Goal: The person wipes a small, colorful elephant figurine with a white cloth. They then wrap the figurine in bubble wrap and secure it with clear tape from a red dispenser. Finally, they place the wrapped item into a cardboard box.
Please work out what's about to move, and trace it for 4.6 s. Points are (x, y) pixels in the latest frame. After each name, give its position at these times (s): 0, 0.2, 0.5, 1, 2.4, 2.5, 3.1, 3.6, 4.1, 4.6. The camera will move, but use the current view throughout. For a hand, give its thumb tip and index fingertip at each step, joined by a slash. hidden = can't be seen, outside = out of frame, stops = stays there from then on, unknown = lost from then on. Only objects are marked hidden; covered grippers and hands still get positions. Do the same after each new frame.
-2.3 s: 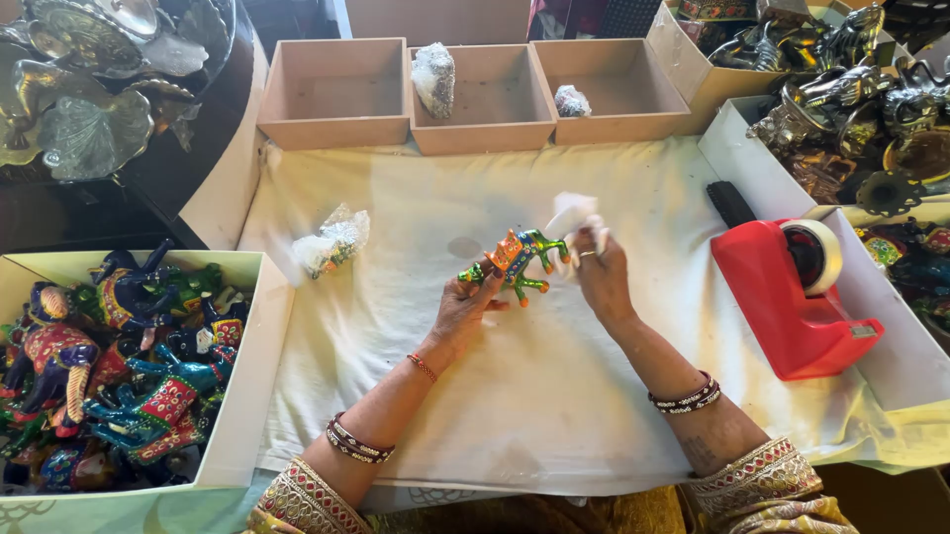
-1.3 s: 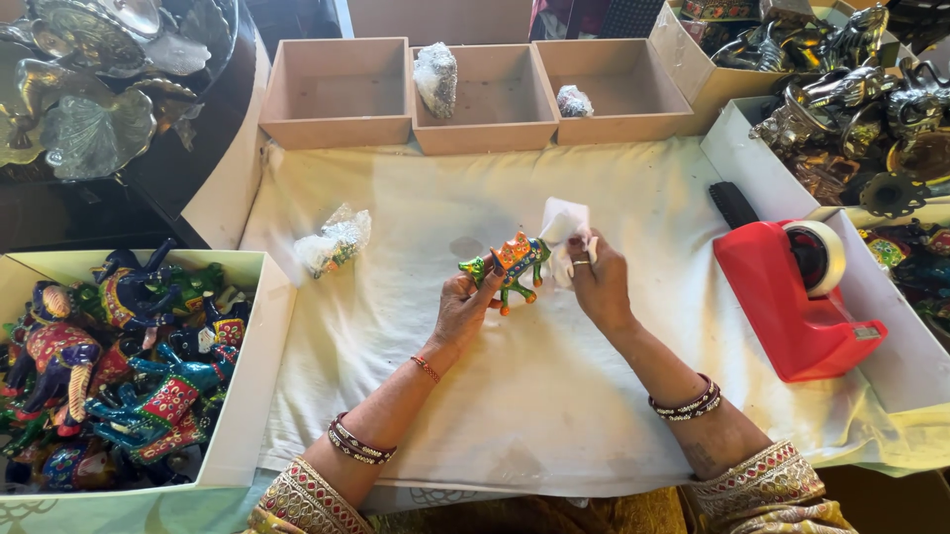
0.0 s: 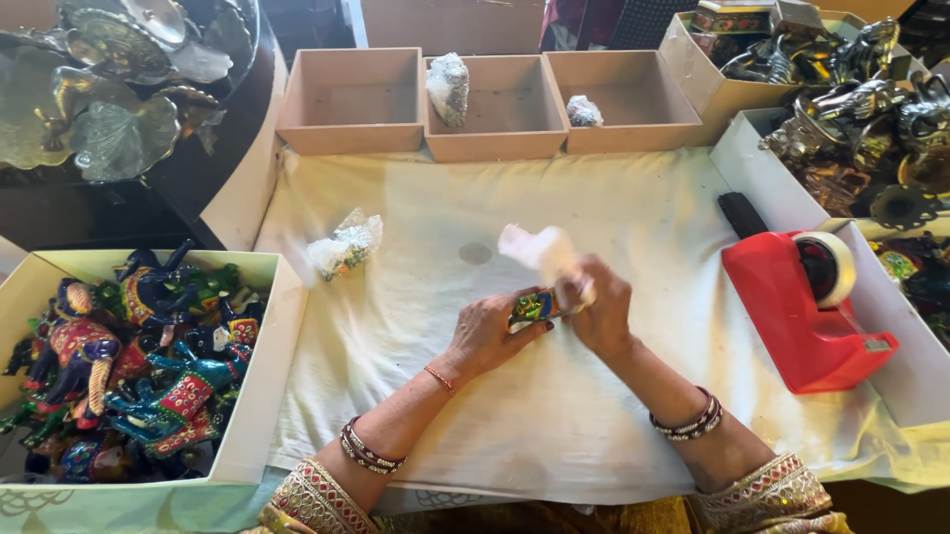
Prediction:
green camel figurine with orange saddle: (531, 307) (527, 308) (526, 305) (545, 291) (541, 300) (533, 289) (533, 291) (537, 287) (528, 289) (530, 291)
white wiping cloth: (540, 254) (514, 281) (518, 267) (557, 242) (568, 251) (590, 235) (556, 251) (577, 246) (552, 256) (637, 212)
left hand: (548, 326)/(543, 291) (539, 326)/(519, 318) (544, 323)/(525, 309) (541, 317)/(525, 298) (538, 315)/(513, 258) (533, 310)/(505, 244) (534, 312)/(525, 256) (532, 309)/(519, 251) (537, 309)/(527, 265) (531, 308)/(525, 271)
right hand: (569, 275)/(566, 272) (532, 296)/(539, 280) (540, 273)/(550, 278) (586, 238)/(572, 239) (604, 237)/(580, 250) (628, 231)/(605, 238) (562, 252)/(561, 255) (596, 227)/(578, 237) (561, 254)/(559, 251) (643, 206)/(654, 207)

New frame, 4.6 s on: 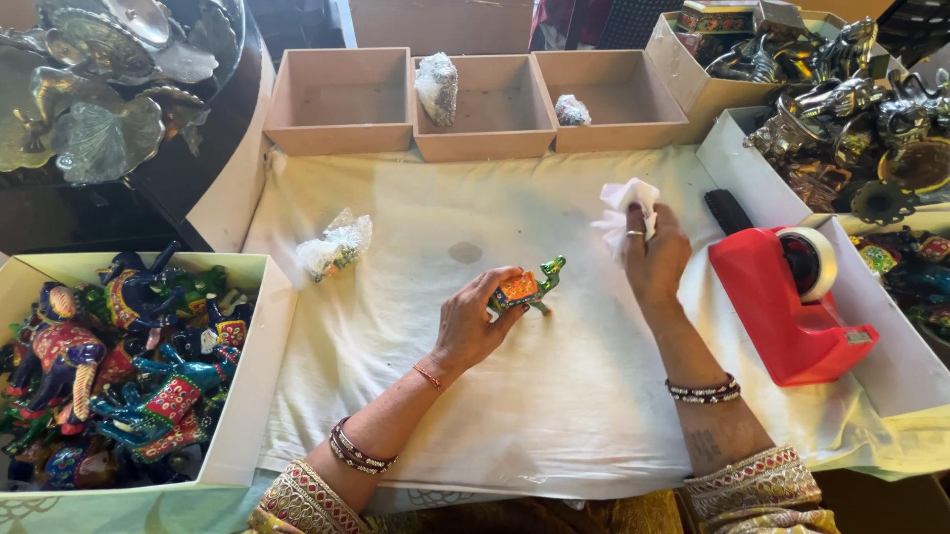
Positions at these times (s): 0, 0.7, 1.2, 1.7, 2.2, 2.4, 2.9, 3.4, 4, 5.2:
green camel figurine with orange saddle: (521, 291) (517, 287) (532, 248) (525, 247) (526, 250) (525, 251) (506, 253) stops
white wiping cloth: (626, 211) (621, 236) stops
left hand: (523, 308)/(516, 271) (520, 309)/(501, 252) (502, 292)/(476, 241) (502, 293)/(478, 242) (504, 292)/(483, 243) (504, 295)/(498, 256) (507, 334)/(511, 318) (105, 525)/(96, 520) outside (173, 523)/(171, 526)
right hand: (632, 205)/(643, 206) (558, 289)/(539, 265) (562, 253)/(562, 233) (543, 261)/(556, 231) (584, 238)/(566, 227) (594, 234)/(570, 230) (594, 224)/(570, 233) (587, 217)/(570, 229) (587, 212)/(573, 221) unknown

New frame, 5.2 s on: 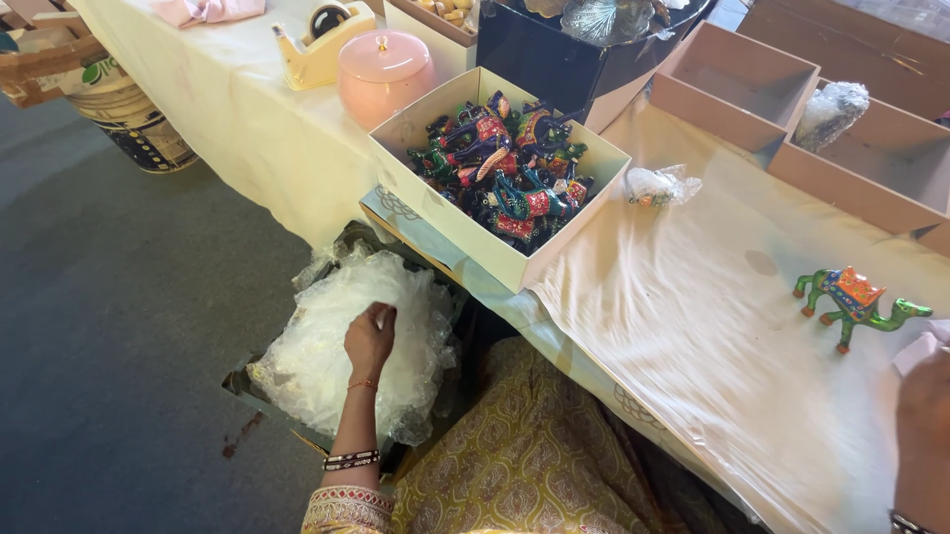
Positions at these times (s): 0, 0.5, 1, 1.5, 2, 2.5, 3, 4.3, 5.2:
green camel figurine with orange saddle: (853, 297) (853, 297) (853, 297) (853, 297) (853, 297) (853, 297) (853, 297) (853, 297) outside
clear bubble wrap sheet: hidden hidden hidden hidden (471, 324) (476, 356) (572, 378) (843, 309) (809, 314)
left hand: (395, 310)/(389, 311) (434, 337)/(426, 332) (358, 300)/(313, 311) (436, 315)/(433, 311) (437, 322)/(439, 308) (413, 327)/(406, 316) (411, 322)/(401, 308) (838, 278)/(830, 268) (793, 253)/(790, 255)

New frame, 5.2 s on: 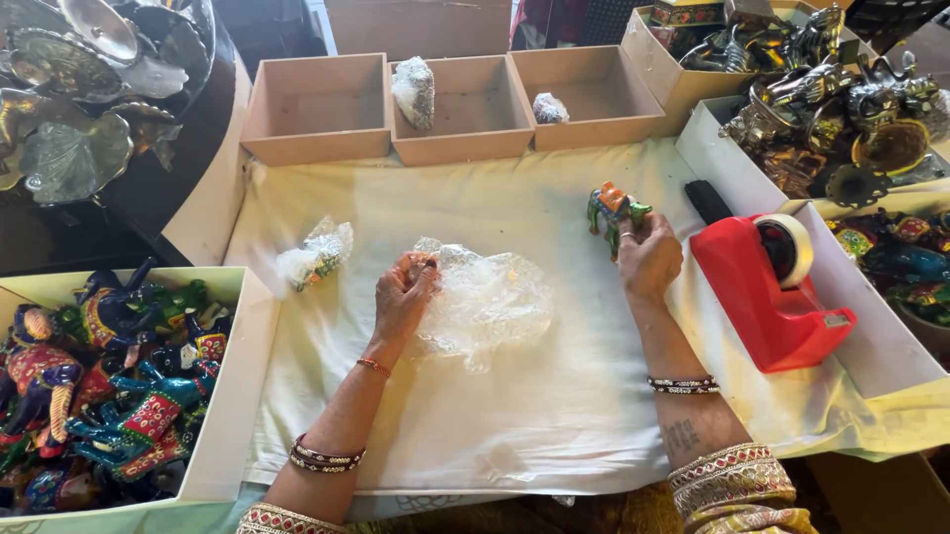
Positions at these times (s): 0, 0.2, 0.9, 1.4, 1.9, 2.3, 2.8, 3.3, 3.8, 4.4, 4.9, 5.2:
clear bubble wrap sheet: (482, 301) (480, 302) (508, 289) (513, 266) (567, 261) (511, 305) (518, 296) (517, 297) (518, 293) (490, 289) (509, 284) (497, 296)
small clear bubble wrap piece: hidden hidden hidden hidden (443, 283) (467, 299) (380, 256) (268, 268) stops
left hand: (434, 262)/(436, 262) (435, 262)/(437, 261) (472, 295)/(467, 269) (420, 264)/(419, 268) (401, 259)/(382, 236) (489, 330)/(481, 296) (380, 259)/(368, 258) (315, 266)/(295, 255) (345, 261)/(301, 251) (480, 297)/(490, 287) (471, 287)/(473, 288) (466, 305)/(479, 290)
right hand: (617, 217)/(629, 220) (617, 219)/(643, 213) (536, 262)/(532, 263) (605, 224)/(597, 236) (584, 249)/(575, 239) (517, 287)/(531, 293) (526, 274)/(539, 278) (523, 275)/(532, 276) (528, 273)/(536, 273) (510, 295)/(509, 274) (552, 249)/(546, 269) (525, 271)/(521, 289)

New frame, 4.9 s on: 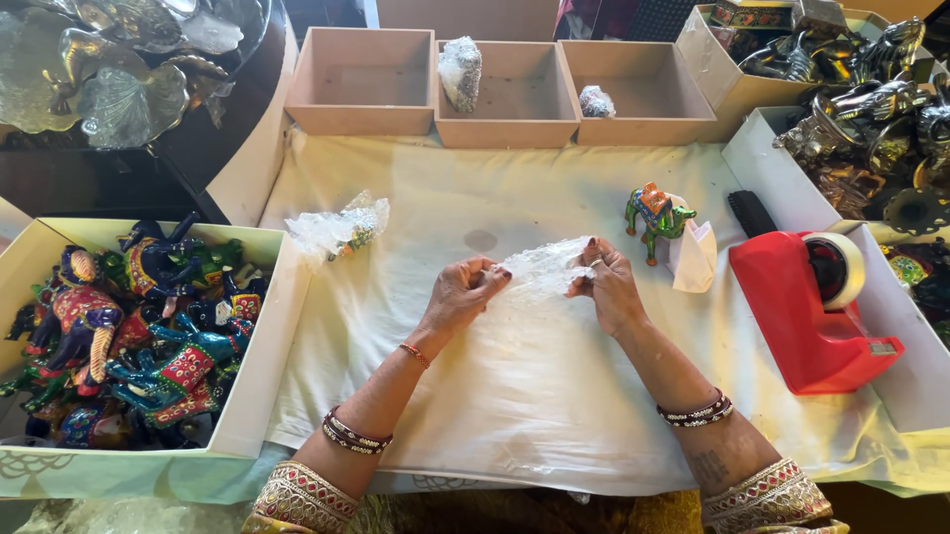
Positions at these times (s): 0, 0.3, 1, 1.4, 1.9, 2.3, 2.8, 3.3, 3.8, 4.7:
clear bubble wrap sheet: (542, 273) (528, 284) (509, 298) (526, 288) (511, 306) (500, 306) (486, 305) (473, 305) (526, 267) (513, 286)
small clear bubble wrap piece: (315, 233) (315, 233) (315, 233) (315, 233) (315, 233) (315, 233) (315, 233) (307, 217) (391, 205) (464, 272)
left hand: (504, 271)/(504, 273) (496, 289)/(511, 276) (503, 272)/(509, 291) (497, 275)/(493, 283) (502, 288)/(500, 263) (520, 289)/(523, 277) (535, 312)/(533, 301) (348, 231)/(332, 204) (396, 229)/(408, 206) (501, 273)/(502, 258)
right hand: (589, 241)/(580, 261) (559, 262)/(552, 279) (521, 298)/(523, 267) (567, 269)/(562, 251) (526, 302)/(527, 276) (498, 348)/(492, 331) (504, 345)/(502, 337) (507, 323)/(498, 290) (553, 275)/(556, 268) (541, 288)/(530, 271)

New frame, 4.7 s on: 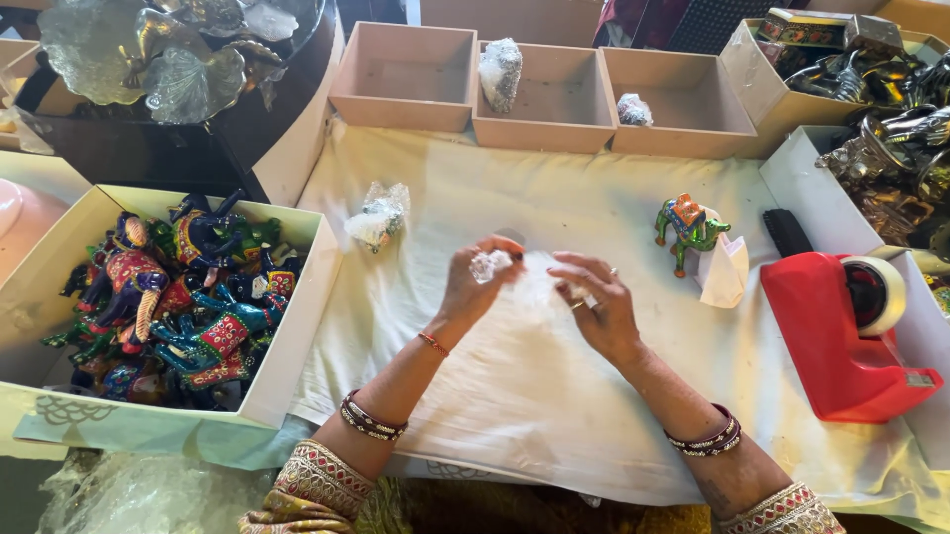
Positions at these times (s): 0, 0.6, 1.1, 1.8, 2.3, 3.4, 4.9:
clear bubble wrap sheet: (534, 285) (551, 272) (549, 272) (552, 261) (563, 260) (556, 288) (541, 271)
small clear bubble wrap piece: (488, 266) (337, 206) (359, 168) (313, 195) stops
left hand: (523, 271)/(525, 256) (399, 223)/(337, 196) (406, 215)/(382, 187) (542, 284)/(526, 279) (508, 260)/(508, 238) (506, 247)/(499, 248) (517, 250)/(515, 256)
right hand: (562, 288)/(553, 271) (571, 269)/(567, 260) (569, 270)/(563, 262) (560, 296)/(572, 244) (587, 259)/(583, 261) (604, 259)/(609, 249) (575, 284)/(570, 276)

